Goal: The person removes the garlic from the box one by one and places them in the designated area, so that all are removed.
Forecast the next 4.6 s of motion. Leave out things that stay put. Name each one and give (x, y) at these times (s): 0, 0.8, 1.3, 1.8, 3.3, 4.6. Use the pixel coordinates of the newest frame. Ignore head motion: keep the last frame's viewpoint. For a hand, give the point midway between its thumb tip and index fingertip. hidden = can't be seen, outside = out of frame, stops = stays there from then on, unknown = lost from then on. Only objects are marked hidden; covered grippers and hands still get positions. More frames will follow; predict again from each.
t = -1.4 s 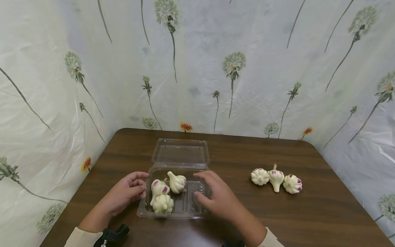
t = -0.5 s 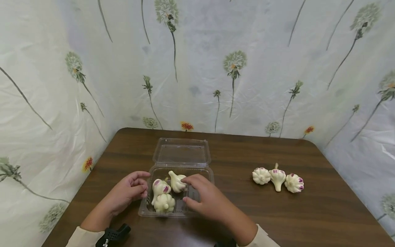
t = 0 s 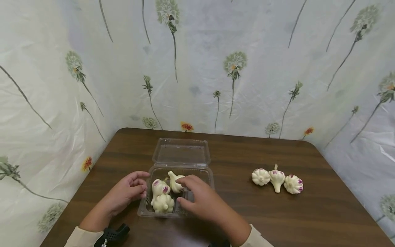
right hand: (185, 187) (181, 188) (177, 187) (174, 189) (172, 200) (171, 200)

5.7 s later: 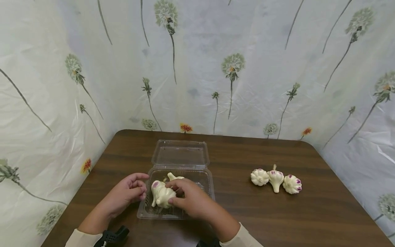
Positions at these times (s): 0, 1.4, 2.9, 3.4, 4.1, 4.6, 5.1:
white garlic bulb with purple marks: (165, 197) (176, 191) (204, 183) (214, 182) (226, 182) (233, 182) (240, 184)
right hand: (174, 191) (187, 186) (214, 180) (224, 181) (235, 180) (242, 180) (248, 182)

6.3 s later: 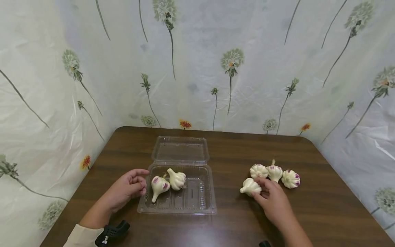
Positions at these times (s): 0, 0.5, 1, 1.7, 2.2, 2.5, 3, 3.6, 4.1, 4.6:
right hand: (258, 184) (261, 184) (264, 184) (264, 185) (266, 184) (268, 182) (264, 177) (243, 173) (226, 171) (212, 168)

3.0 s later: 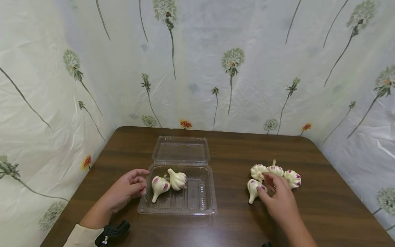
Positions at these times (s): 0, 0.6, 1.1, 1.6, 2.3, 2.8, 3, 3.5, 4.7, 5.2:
right hand: (265, 177) (244, 173) (226, 171) (213, 168) (200, 165) (193, 169) (191, 169) (187, 166) (181, 178) (183, 180)

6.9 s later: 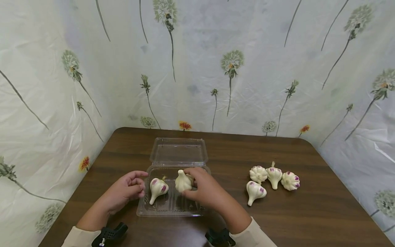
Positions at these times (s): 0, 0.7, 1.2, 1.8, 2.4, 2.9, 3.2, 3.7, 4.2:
white ribbed garlic bulb: (183, 182) (195, 179) (207, 181) (222, 180) (239, 181) (253, 180) (263, 181) (275, 183) (275, 186)
right hand: (191, 179) (202, 176) (213, 178) (228, 178) (244, 178) (258, 178) (268, 178) (278, 179) (279, 182)

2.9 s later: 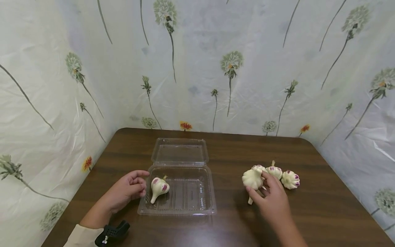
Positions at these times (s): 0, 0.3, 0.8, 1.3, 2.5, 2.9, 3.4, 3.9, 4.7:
white ribbed garlic bulb: (252, 179) (262, 179) (275, 181) (275, 184) (277, 189) (276, 190) stops
right hand: (258, 177) (268, 177) (278, 178) (279, 181) (280, 184) (279, 185) (278, 185) (282, 182) (259, 173)

